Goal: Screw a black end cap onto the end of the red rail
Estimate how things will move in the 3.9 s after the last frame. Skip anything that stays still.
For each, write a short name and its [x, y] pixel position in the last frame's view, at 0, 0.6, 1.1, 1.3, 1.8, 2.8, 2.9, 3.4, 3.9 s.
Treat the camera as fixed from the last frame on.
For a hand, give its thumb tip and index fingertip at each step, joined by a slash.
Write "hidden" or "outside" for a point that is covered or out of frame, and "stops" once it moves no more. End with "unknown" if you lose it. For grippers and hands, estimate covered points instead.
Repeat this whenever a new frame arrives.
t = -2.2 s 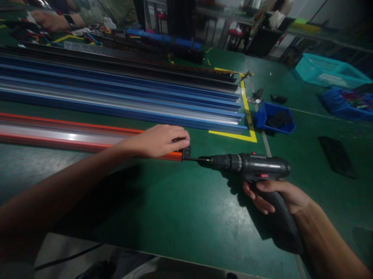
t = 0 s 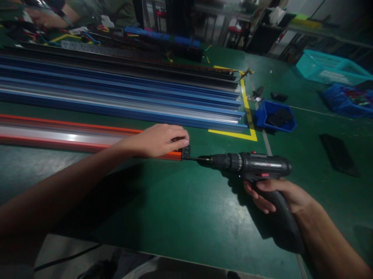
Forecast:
right hand: [259, 186]/[251, 191] [258, 186]/[250, 190] [261, 184]/[242, 186] [263, 179]/[239, 181] [275, 189]/[242, 186] [260, 187]/[248, 192] stops

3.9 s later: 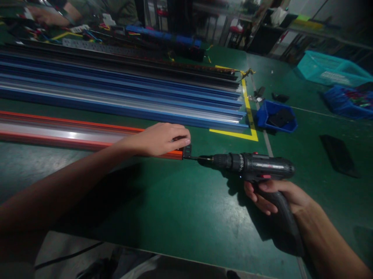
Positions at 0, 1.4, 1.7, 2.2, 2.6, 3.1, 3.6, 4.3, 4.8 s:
left hand: [190, 142]/[186, 145] [190, 142]/[186, 145] [190, 142]/[186, 145] [178, 163]/[189, 150] [177, 157]/[181, 154] stops

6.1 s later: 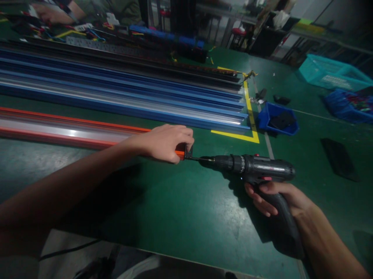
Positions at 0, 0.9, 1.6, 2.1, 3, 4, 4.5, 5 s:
left hand: [178, 157]/[183, 154] [178, 158]/[185, 154] [174, 160]/[189, 144] [175, 159]/[186, 145] stops

